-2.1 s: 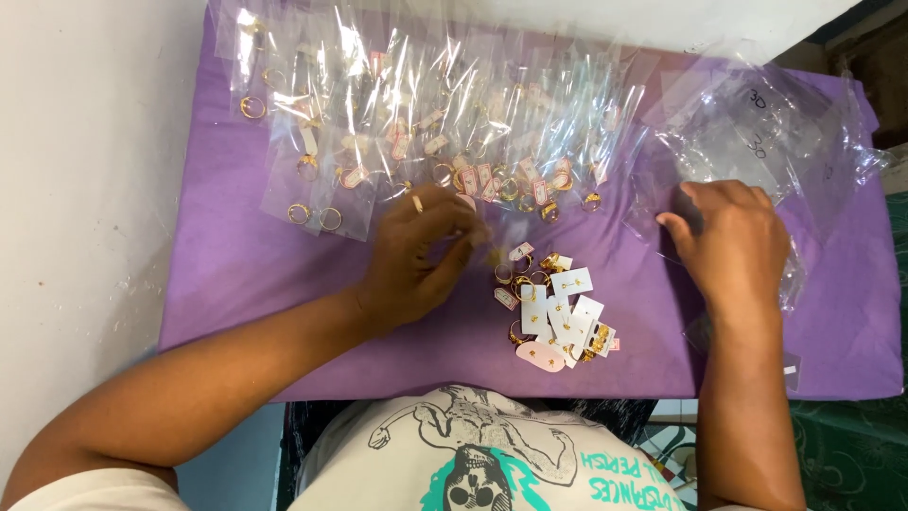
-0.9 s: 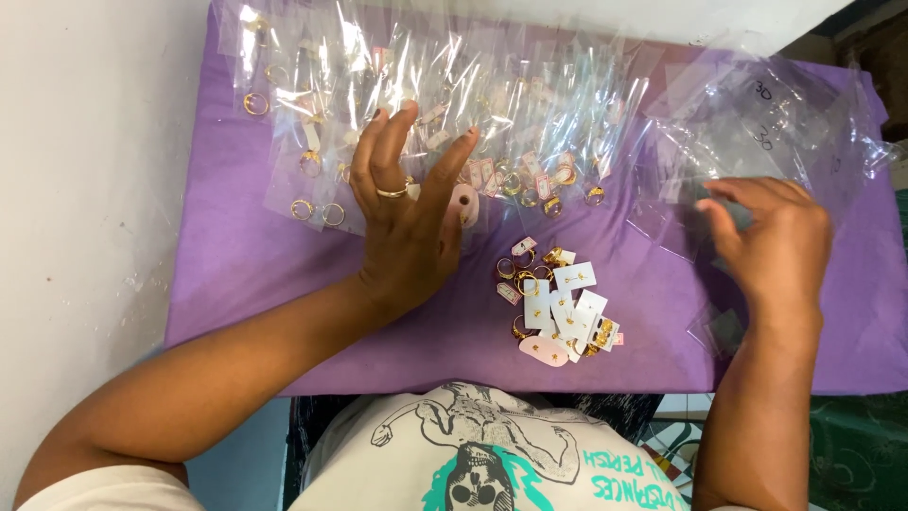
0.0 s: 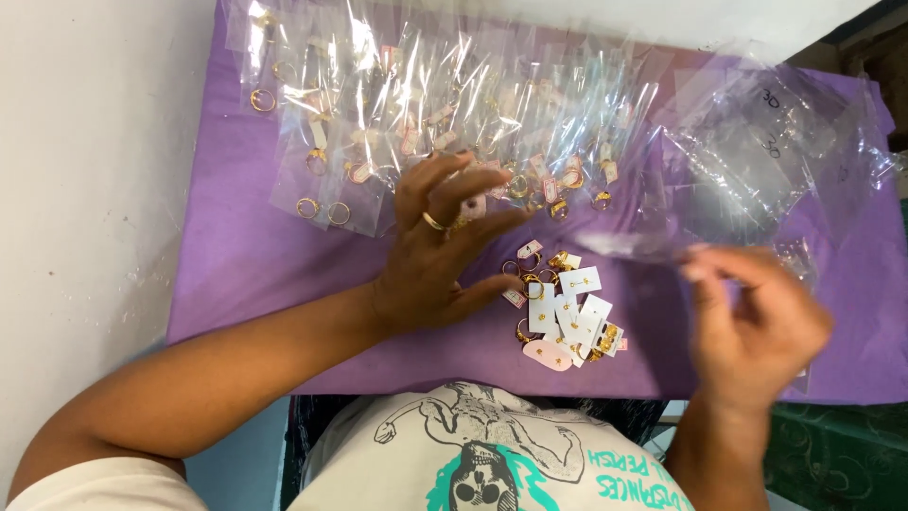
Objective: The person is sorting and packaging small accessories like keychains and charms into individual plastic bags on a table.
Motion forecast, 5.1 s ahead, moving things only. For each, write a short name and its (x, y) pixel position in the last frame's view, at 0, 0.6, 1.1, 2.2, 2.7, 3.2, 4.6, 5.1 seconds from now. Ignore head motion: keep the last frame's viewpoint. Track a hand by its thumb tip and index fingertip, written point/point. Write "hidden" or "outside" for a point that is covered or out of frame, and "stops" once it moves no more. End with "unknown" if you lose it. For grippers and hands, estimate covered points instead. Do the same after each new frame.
clear plastic bag: (634, 247) (553, 277) (544, 264) stops
red card with gold flower earrings: (541, 307) (541, 307) (545, 310) (633, 306) (639, 300) (657, 313) (663, 336) (626, 312)
left hand: (522, 281)/(523, 213) (507, 255)/(516, 253) (505, 243)/(516, 233) (502, 241)/(513, 233) (502, 243)/(514, 234) stops
right hand: (696, 257)/(698, 249) (595, 290)/(606, 269) (536, 335)/(541, 304) (671, 310)/(631, 290) (676, 310)/(658, 284) (680, 329)/(677, 295) (688, 331)/(678, 313) (650, 322)/(639, 291)

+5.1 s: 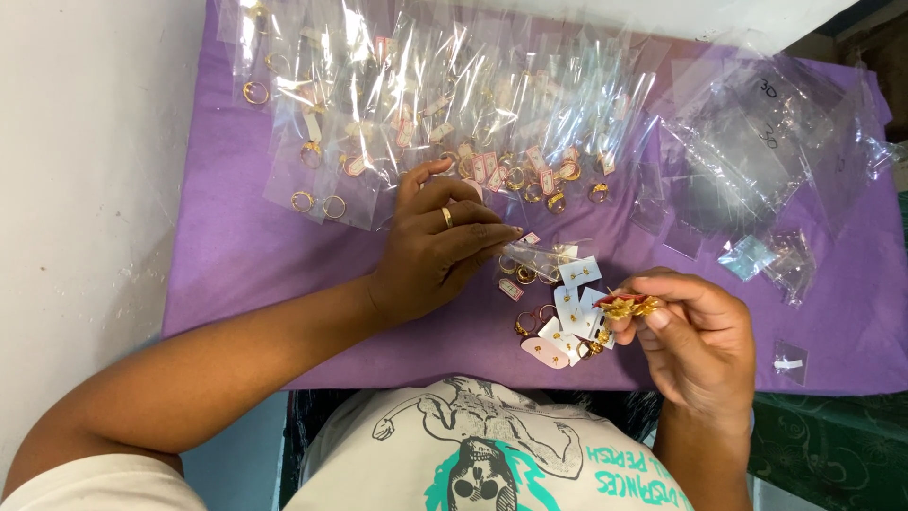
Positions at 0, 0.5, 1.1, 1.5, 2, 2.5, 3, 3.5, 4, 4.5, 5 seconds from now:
clear plastic bag: (542, 258) (541, 260) (534, 271) (529, 271) (528, 272) (533, 284) (536, 280) (534, 267) (535, 277) (540, 276) (543, 282)
red card with gold flower earrings: (626, 304) (628, 311) (664, 294) (640, 301) (621, 309) (589, 316) (586, 304) (618, 299) (613, 292) (572, 288) (567, 295)
left hand: (506, 239)/(517, 232) (506, 241)/(517, 232) (504, 246)/(522, 234) (507, 246)/(522, 236) (511, 248)/(525, 237) (520, 257)/(525, 248) (519, 259)/(528, 247) (520, 249)/(531, 235) (524, 248)/(535, 241) stops
right hand: (649, 314)/(639, 283) (645, 317)/(635, 294) (683, 308)/(692, 285) (664, 319)/(673, 314) (647, 319)/(647, 317) (623, 329)/(620, 315) (621, 317)/(614, 310) (647, 314)/(648, 305) (637, 297)/(632, 265) (594, 307)/(599, 295) (580, 317)/(582, 303)

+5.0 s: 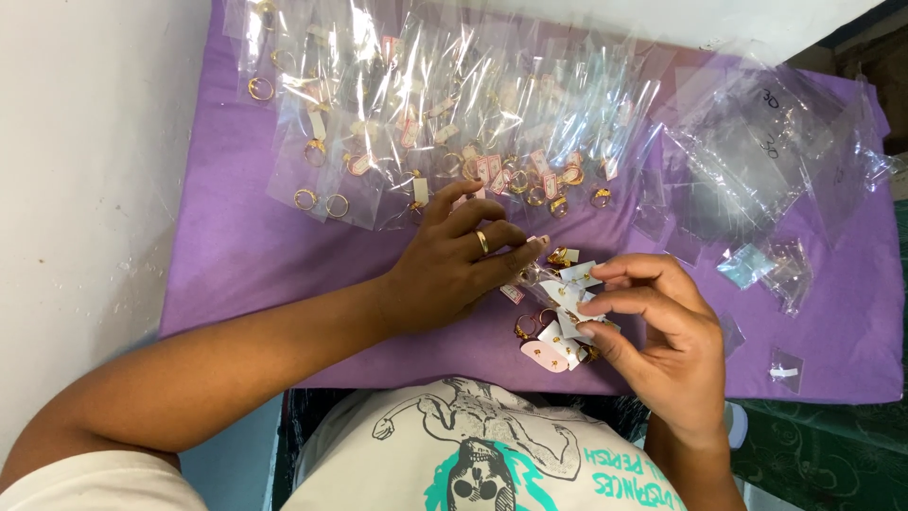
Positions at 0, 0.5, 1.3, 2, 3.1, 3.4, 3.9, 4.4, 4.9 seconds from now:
clear plastic bag: (546, 285) (547, 290) (548, 288) (545, 286) (542, 287) (549, 284) (553, 283) (562, 280) (575, 275)
left hand: (528, 256)/(541, 245) (525, 256)/(543, 248) (515, 264)/(541, 250) (516, 263)/(538, 252) (512, 266)/(540, 250) (518, 276)/(543, 256) (521, 282)/(545, 257) (521, 284)/(523, 259) (520, 294)/(510, 284)
right hand: (583, 322)/(585, 307) (577, 315)/(592, 307) (586, 326)/(604, 303) (610, 315)/(607, 308) (562, 332)/(576, 281) (551, 331)/(563, 277) (558, 330)/(571, 277) (580, 316)/(596, 271) (611, 298)/(579, 271)

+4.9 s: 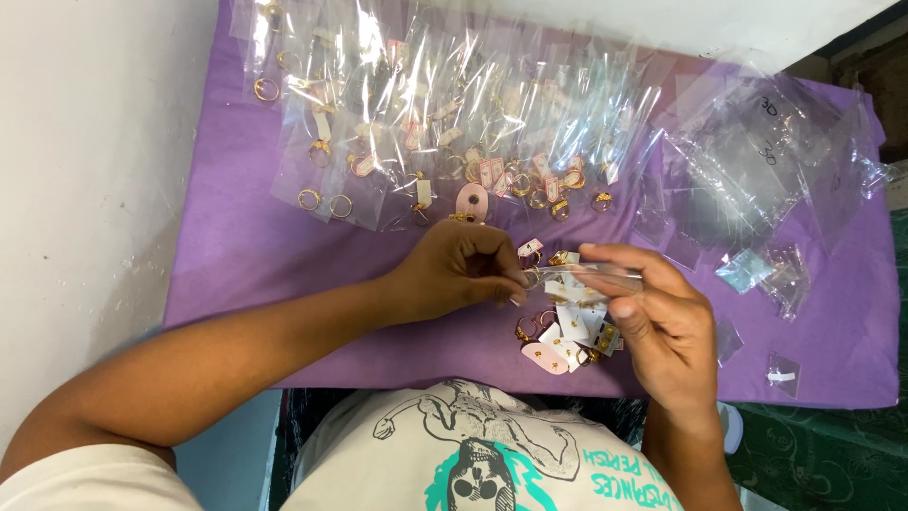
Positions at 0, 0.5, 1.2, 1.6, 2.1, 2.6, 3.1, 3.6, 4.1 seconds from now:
clear plastic bag: (579, 278) (588, 278) (550, 258) (537, 242) (540, 209) (528, 176) (515, 161) (523, 169) (523, 169)
red card with gold flower earrings: (572, 287) (571, 282) (545, 264) (530, 253) (531, 225) (521, 208) (510, 196) (522, 198) (522, 198)
left hand: (523, 297)/(514, 287) (526, 298)/(539, 259) (524, 278)/(529, 233) (515, 251)/(505, 246) (499, 226)/(494, 216) (473, 218)/(498, 227) (464, 202)/(534, 201) (442, 210)/(505, 169) (436, 219)/(500, 160)
right hand: (615, 302)/(582, 274) (577, 305)/(573, 280) (546, 277)/(541, 254) (545, 232)/(533, 237) (553, 207)/(554, 175) (542, 176)/(534, 123) (623, 180)/(617, 155) (675, 225)/(677, 188) (653, 224)/(680, 173)

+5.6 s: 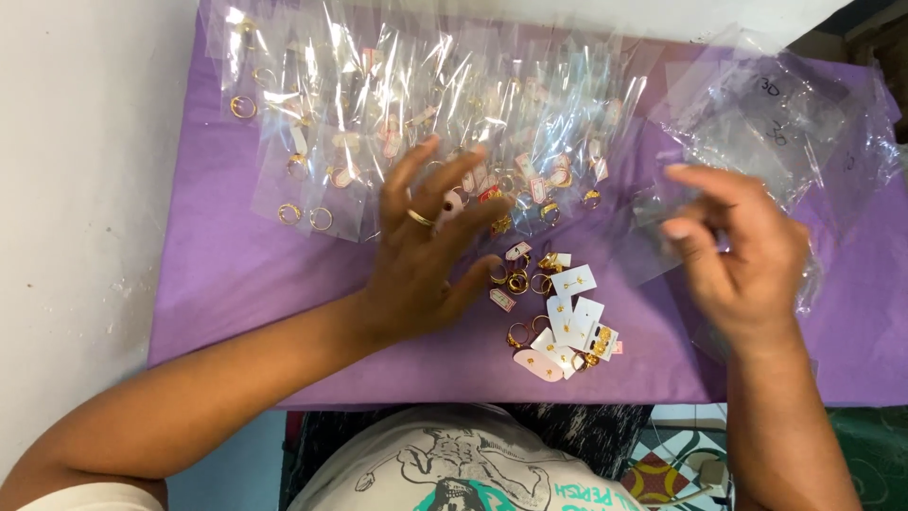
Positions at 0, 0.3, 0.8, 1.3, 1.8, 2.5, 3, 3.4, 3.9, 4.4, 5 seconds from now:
clear plastic bag: (655, 227) (541, 244) (534, 253) (534, 233) (542, 219) (542, 217) (547, 215) (546, 215) (551, 212) stops
red card with round gold earrings: (573, 280) (573, 280) (573, 280) (573, 280) (579, 271) (603, 218) (619, 176) (617, 174) (636, 158) (624, 181) (576, 214)
left hand: (498, 251)/(504, 199) (543, 270)/(529, 240) (515, 239)/(514, 245) (512, 228)/(501, 227) (501, 217)/(505, 211) (498, 222)/(507, 214) (502, 227)/(507, 217) (503, 229)/(509, 218) (502, 224)/(515, 215) (511, 221)/(530, 211) (510, 225)/(527, 211)
right hand: (664, 217)/(677, 173) (552, 241)/(541, 206) (543, 245)/(546, 206) (552, 227)/(560, 224) (563, 295)/(566, 290) (611, 205)/(604, 210) (657, 155)/(619, 153) (628, 169)/(611, 163) (653, 164)/(650, 146) (638, 191)/(649, 171) (597, 212)/(598, 201)

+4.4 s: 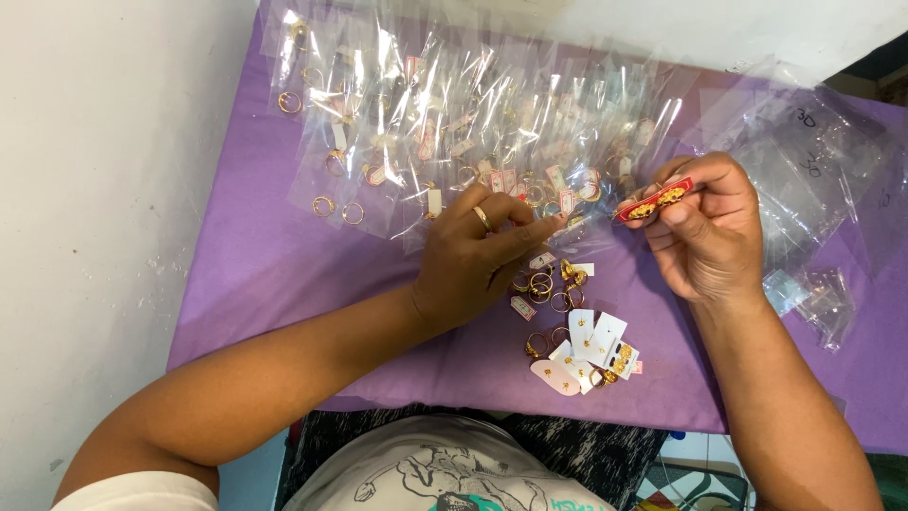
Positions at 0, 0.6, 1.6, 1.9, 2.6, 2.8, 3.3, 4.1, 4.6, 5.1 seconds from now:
clear plastic bag: (586, 224) (584, 225) (571, 240) (574, 235) (584, 233) (592, 243) (640, 185) (620, 188) stops
red card with round gold earrings: (654, 200) (602, 230) (572, 241) (572, 240) (580, 240) (585, 250) (626, 214) (607, 220) stops
red card with gold earrings: (582, 329) (582, 329) (582, 329) (582, 329) (582, 329) (582, 329) (582, 329) (582, 329) (577, 327) (573, 300)
left hand: (538, 230)/(559, 220) (537, 235)/(556, 221) (551, 256)/(561, 228) (548, 255)/(554, 232) (550, 257)/(525, 261) (552, 261)/(531, 259) (556, 289)/(569, 285) (562, 293)/(577, 297) (584, 332)/(573, 324) (571, 287)/(564, 294)
right hand: (669, 210)/(681, 192) (626, 228)/(627, 218) (575, 261)/(564, 246) (594, 244)/(584, 235) (616, 232)/(619, 230) (621, 235)/(630, 228) (637, 178)/(665, 144) (606, 179)/(628, 140) (608, 180)/(618, 151) (614, 179)/(616, 154)

